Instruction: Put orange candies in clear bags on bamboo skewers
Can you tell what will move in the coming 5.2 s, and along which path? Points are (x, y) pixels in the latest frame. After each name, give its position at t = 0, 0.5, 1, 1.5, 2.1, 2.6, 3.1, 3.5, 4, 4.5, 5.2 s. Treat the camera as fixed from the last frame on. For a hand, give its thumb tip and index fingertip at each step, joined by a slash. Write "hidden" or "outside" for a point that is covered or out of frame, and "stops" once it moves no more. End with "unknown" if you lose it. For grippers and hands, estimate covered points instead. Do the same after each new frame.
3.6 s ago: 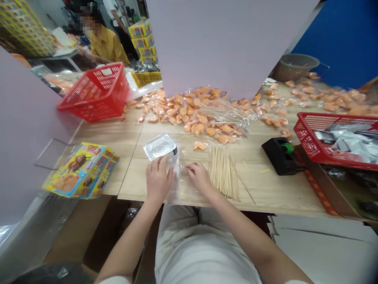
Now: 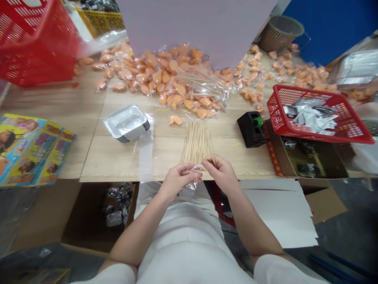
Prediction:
narrow clear plastic bag: (191, 183) (196, 189) (195, 195) (196, 187) (198, 188) (191, 182) (199, 177) (206, 178) (187, 185) (189, 171) (195, 193)
small bunch of bamboo skewers: (213, 155) (249, 138) (226, 146) (241, 142) (222, 159) (190, 182) (197, 176) (203, 177) (187, 184) (187, 171) (195, 192)
left hand: (200, 175)/(198, 169) (207, 181)/(204, 173) (203, 182)/(206, 174) (205, 182)/(203, 172) (207, 178)/(207, 172) (204, 168)/(201, 158) (197, 167)/(202, 163) (200, 170)/(206, 168) (193, 158)/(192, 157) (197, 159)/(195, 159) (206, 175)/(205, 165)
right hand: (204, 161)/(205, 166) (239, 141)/(227, 153) (222, 142)/(216, 153) (236, 138)/(228, 149) (236, 142)/(230, 126) (206, 159)/(205, 161) (204, 167)/(200, 162) (213, 166)/(207, 167) (221, 196)/(220, 196) (221, 194)/(216, 192) (207, 167)/(205, 166)

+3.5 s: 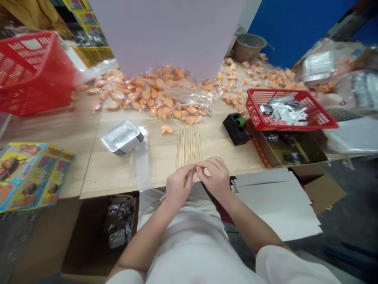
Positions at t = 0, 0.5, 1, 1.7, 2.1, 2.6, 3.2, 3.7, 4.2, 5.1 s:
narrow clear plastic bag: (195, 175) (177, 186) (179, 172) (188, 186) (189, 189) (188, 187) (183, 181) (187, 179) (193, 99) (190, 97)
small bunch of bamboo skewers: (194, 175) (177, 186) (178, 172) (188, 186) (186, 193) (183, 191) (180, 187) (185, 180) (193, 99) (190, 97)
left hand: (192, 171)/(197, 168) (184, 160)/(184, 160) (187, 161)/(187, 161) (194, 173)/(195, 164) (195, 168)/(194, 172) (195, 166)/(195, 169) (193, 160)/(192, 166) (191, 164)/(187, 160) (157, 172)/(161, 168) (136, 172)/(138, 166)
right hand: (202, 165)/(197, 167) (219, 195)/(218, 196) (217, 192)/(214, 192) (195, 166)/(195, 165) (202, 166)/(194, 159) (203, 168)/(191, 166) (210, 163)/(206, 146) (195, 160)/(194, 159) (203, 105)/(206, 104) (145, 167)/(142, 158)

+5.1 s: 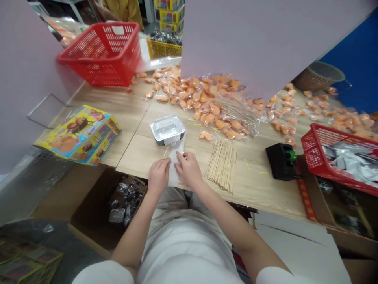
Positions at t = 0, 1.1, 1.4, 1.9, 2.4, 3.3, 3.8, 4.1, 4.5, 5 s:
narrow clear plastic bag: (175, 164) (201, 183) (225, 192) (232, 193) (225, 191) (218, 193) (217, 196) (218, 197) (221, 198) (225, 205)
small bunch of bamboo skewers: hidden hidden hidden hidden (240, 166) (237, 171) (240, 174) (243, 173) (318, 169) (260, 169)
left hand: (169, 166)/(171, 160) (205, 163)/(203, 160) (224, 187)/(222, 178) (230, 184)/(228, 178) (225, 187)/(220, 187) (219, 182)/(212, 182) (221, 182)/(214, 181) (221, 183)/(215, 182) (224, 186)/(217, 184) (230, 194)/(227, 190)
right hand: (177, 163)/(177, 154) (204, 190)/(202, 184) (223, 172)/(214, 168) (230, 178)/(226, 174) (236, 172)/(232, 172) (238, 167)/(234, 169) (240, 166)/(239, 169) (243, 166)/(242, 169) (292, 167)/(289, 170) (258, 166)/(259, 167)

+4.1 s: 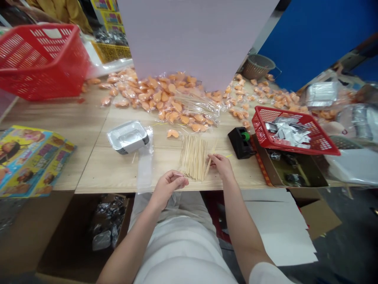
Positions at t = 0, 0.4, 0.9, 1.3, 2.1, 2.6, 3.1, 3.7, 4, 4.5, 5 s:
narrow clear plastic bag: (176, 192) (177, 192) (179, 198) (178, 202) (179, 193) (184, 191) (184, 185) (193, 186) (192, 181) (194, 185) (190, 199)
small bunch of bamboo skewers: (210, 162) (253, 144) (211, 155) (212, 155) (179, 193) (184, 191) (183, 185) (192, 187) (190, 182) (193, 187) (190, 199)
left hand: (185, 177)/(181, 178) (186, 179)/(183, 179) (189, 186)/(190, 182) (191, 189)/(196, 181) (190, 178)/(191, 167) (188, 174)/(187, 175) (187, 175)/(189, 175) (196, 182)/(199, 184) (192, 176)/(193, 178) (195, 180)/(198, 182) (189, 177)/(190, 178)
right hand: (208, 155)/(208, 158) (235, 147)/(235, 151) (207, 154)/(211, 154) (207, 157)/(207, 151) (193, 177)/(187, 159) (190, 172)/(192, 177) (194, 175)/(193, 174) (203, 176)/(200, 180) (222, 177)/(220, 177) (206, 176)/(203, 179) (221, 209)/(220, 211)

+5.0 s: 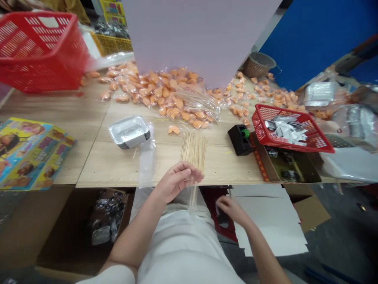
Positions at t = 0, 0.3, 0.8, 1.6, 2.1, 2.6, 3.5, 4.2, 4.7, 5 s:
narrow clear plastic bag: (193, 192) (188, 177) (188, 173) (191, 190) (191, 195) (191, 197) (187, 189) (198, 120) (202, 109) (202, 109)
small bunch of bamboo skewers: (193, 192) (186, 179) (184, 176) (189, 193) (188, 199) (189, 200) (186, 192) (198, 120) (202, 109) (202, 109)
narrow clear plastic bag: hidden hidden hidden hidden hidden hidden hidden (142, 157) (142, 157) (134, 164)
left hand: (192, 170)/(193, 172) (198, 168)/(197, 169) (190, 164)/(192, 164) (206, 178)/(206, 166) (207, 175)/(207, 171) (207, 178)/(208, 172) (194, 163)/(190, 157) (173, 167)/(175, 165) (149, 168)/(153, 165) (131, 160)/(122, 156)
right hand: (220, 204)/(220, 206) (223, 194)/(219, 189) (217, 202)/(217, 211) (209, 172)/(210, 171) (212, 176)/(201, 171) (215, 178)/(204, 171) (208, 170)/(204, 166) (197, 109)/(200, 114) (170, 149)/(169, 150) (146, 157)/(144, 157)

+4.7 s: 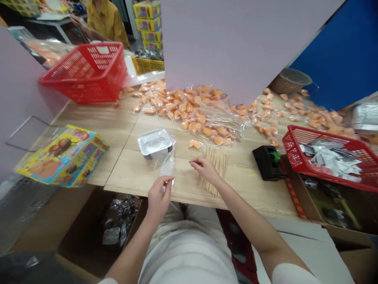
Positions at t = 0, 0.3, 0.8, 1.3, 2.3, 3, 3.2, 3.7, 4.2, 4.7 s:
narrow clear plastic bag: (167, 168) (160, 180) (163, 177) (166, 175) (202, 181) (214, 207) (223, 195) (223, 198) (220, 210) (220, 213)
left hand: (170, 183)/(174, 179) (153, 171)/(145, 165) (165, 175)/(168, 174) (165, 181)/(169, 179) (173, 187)/(171, 183) (209, 185)/(206, 177) (210, 185)/(205, 180) (209, 193)/(207, 178) (208, 190)/(205, 185) (208, 191)/(207, 188)
right hand: (190, 164)/(189, 164) (166, 169)/(165, 169) (175, 161)/(174, 167) (176, 168)/(175, 161) (210, 187)/(206, 184) (206, 222)/(198, 220) (213, 214)/(211, 202) (221, 188)/(218, 188) (230, 176)/(229, 178) (231, 177)/(229, 178)

